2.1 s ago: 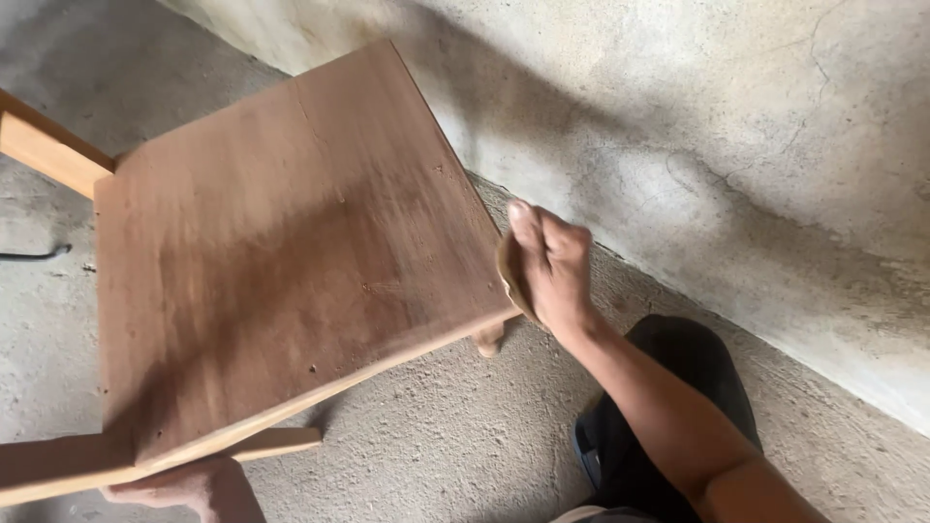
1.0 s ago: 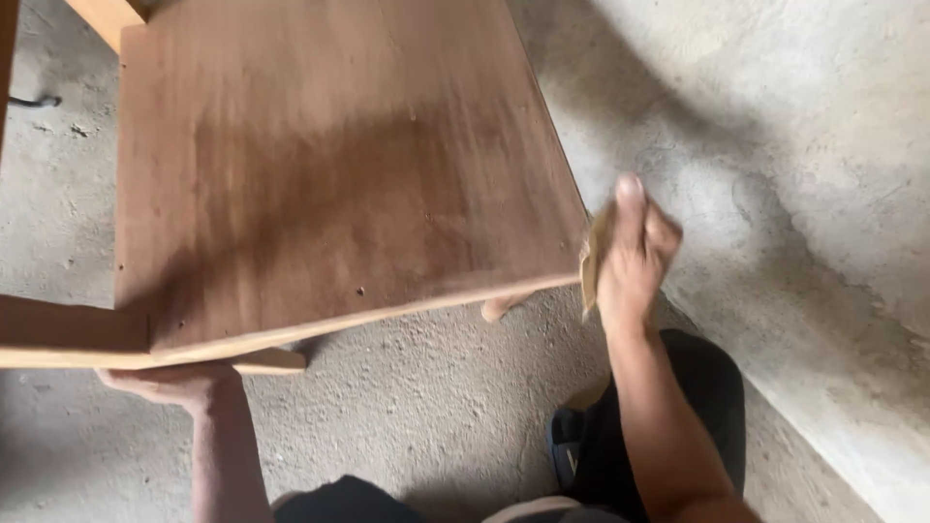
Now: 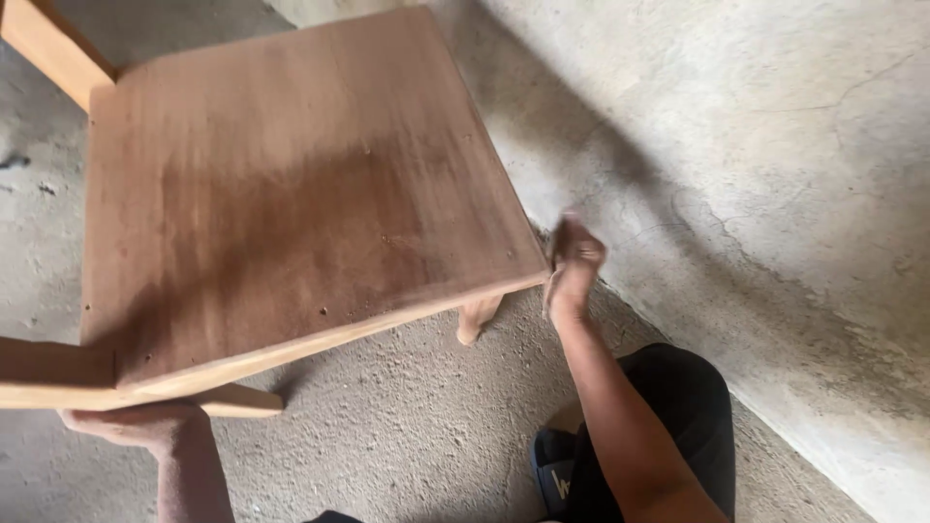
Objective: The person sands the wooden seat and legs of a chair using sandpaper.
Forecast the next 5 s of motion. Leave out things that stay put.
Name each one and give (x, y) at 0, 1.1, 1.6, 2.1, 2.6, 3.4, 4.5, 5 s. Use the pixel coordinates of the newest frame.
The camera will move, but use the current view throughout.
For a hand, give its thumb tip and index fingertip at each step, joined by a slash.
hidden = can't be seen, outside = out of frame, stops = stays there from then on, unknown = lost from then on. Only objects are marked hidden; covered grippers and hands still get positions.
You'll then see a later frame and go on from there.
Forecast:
piece of sandpaper: (554, 273) (499, 264) (517, 271) (484, 208) (453, 146) (484, 265) (496, 256) (517, 243)
left hand: (74, 413)/(65, 375) (74, 415)/(73, 375) (83, 412)/(82, 378) (90, 393)/(96, 361) (95, 383)/(96, 367) (96, 402)/(101, 375) (71, 394)/(114, 365) (75, 399)/(108, 364)
right hand: (585, 224)/(574, 241) (467, 194)/(503, 223) (482, 200)/(503, 228) (466, 146)/(483, 177) (439, 93)/(467, 129) (453, 212)/(478, 222) (477, 218)/(496, 224) (511, 209)/(522, 219)

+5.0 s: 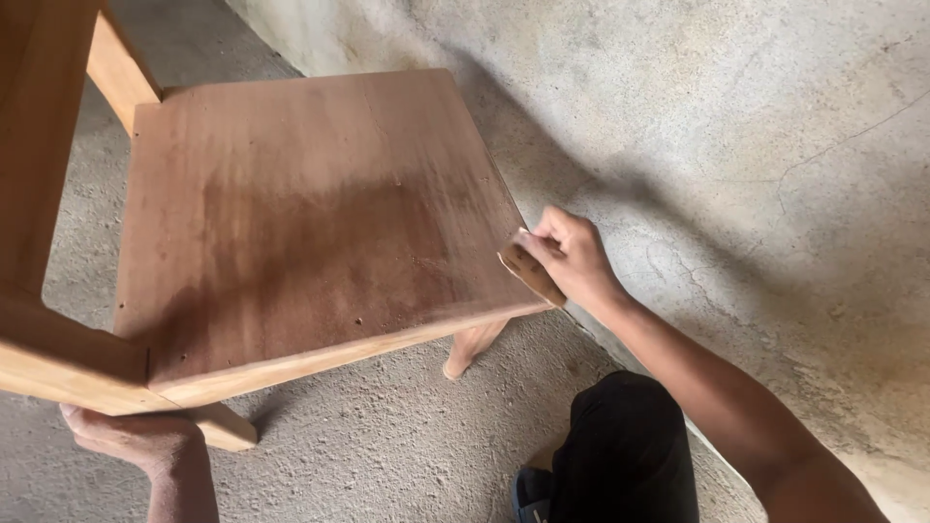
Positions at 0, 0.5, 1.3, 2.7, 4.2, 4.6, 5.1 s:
piece of sandpaper: (530, 275) (522, 247) (543, 285) (481, 201) (508, 267) (475, 188) (460, 198)
left hand: (74, 410)/(106, 377) (89, 401)/(88, 376) (140, 383)/(81, 394) (85, 398)/(151, 379) (79, 399)/(136, 379) (78, 399)/(130, 377) (79, 398)/(130, 375)
right hand: (526, 245)/(536, 254) (527, 225)/(534, 237) (532, 243)/(539, 256) (465, 216)/(471, 196) (505, 273)/(491, 272) (483, 206)/(474, 214) (467, 211)/(451, 213)

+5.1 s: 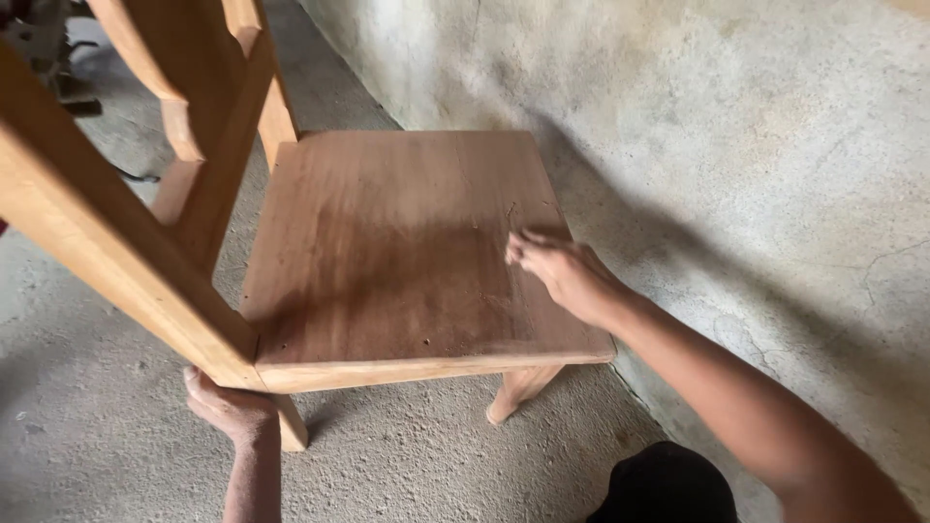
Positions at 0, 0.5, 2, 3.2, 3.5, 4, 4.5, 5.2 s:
piece of sandpaper: (523, 247) (556, 330) (325, 343) (314, 356) (428, 350) (441, 356) (393, 354) (384, 359)
left hand: (185, 371)/(223, 360) (192, 370)/(236, 360) (195, 370)/(248, 361) (194, 369)/(247, 359) (201, 368)/(250, 361) (199, 365)/(243, 349) (198, 368)/(245, 349) (205, 370)/(256, 361)
right hand: (528, 259)/(513, 260) (552, 346)/(532, 341) (321, 371)/(286, 368) (292, 383)/(270, 359) (403, 374)/(380, 368) (420, 390)/(405, 367) (392, 377)/(372, 372) (394, 414)/(366, 397)

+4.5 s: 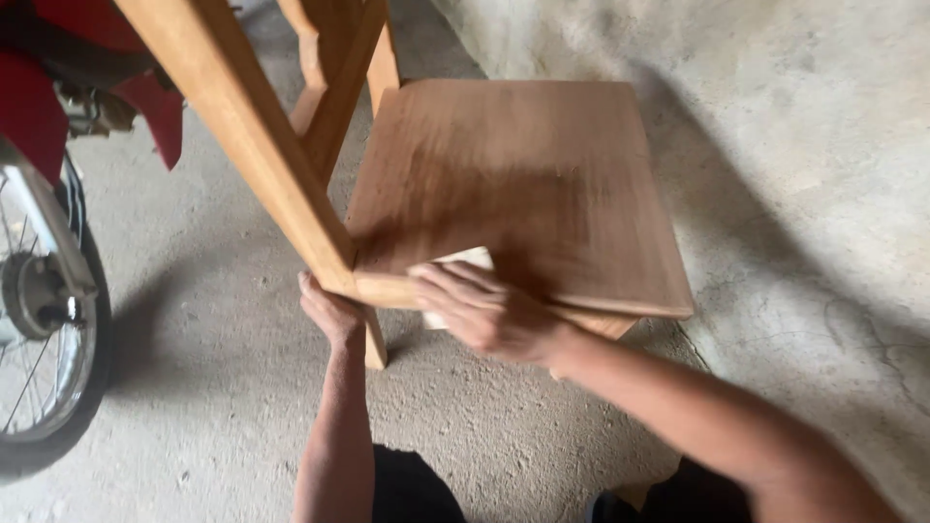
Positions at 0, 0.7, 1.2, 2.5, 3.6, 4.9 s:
piece of sandpaper: (456, 279) (448, 281) (515, 315) (450, 300) (380, 298) (552, 308)
left hand: (301, 275)/(337, 267) (306, 277)/(344, 278) (306, 274)/(338, 291) stops
right hand: (454, 300)/(437, 291) (451, 330)/(429, 311) (500, 353)/(503, 301) (415, 290)/(441, 285) (349, 284)/(381, 280) (528, 334)/(560, 314)

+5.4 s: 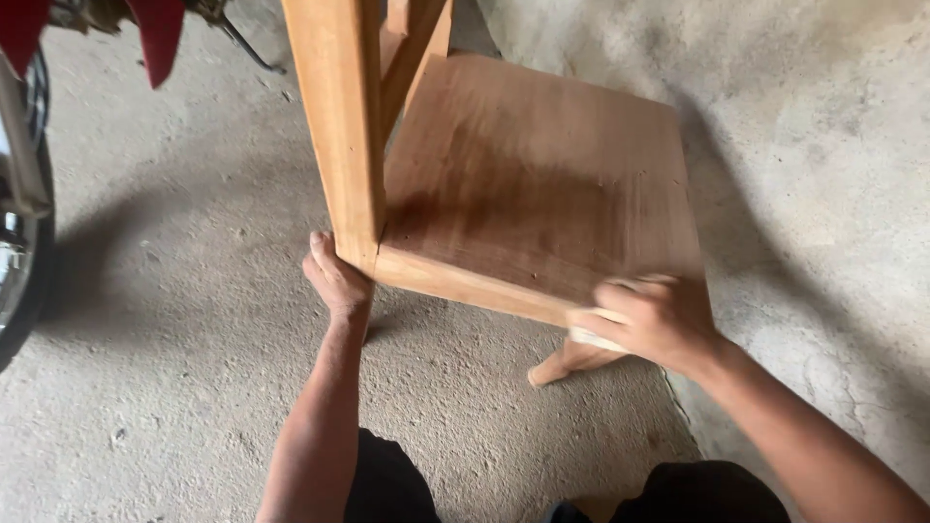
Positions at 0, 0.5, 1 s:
piece of sandpaper: (599, 328) (527, 301) (521, 302)
right hand: (565, 348)/(594, 323) (505, 301)/(539, 301) (490, 294)/(526, 294)

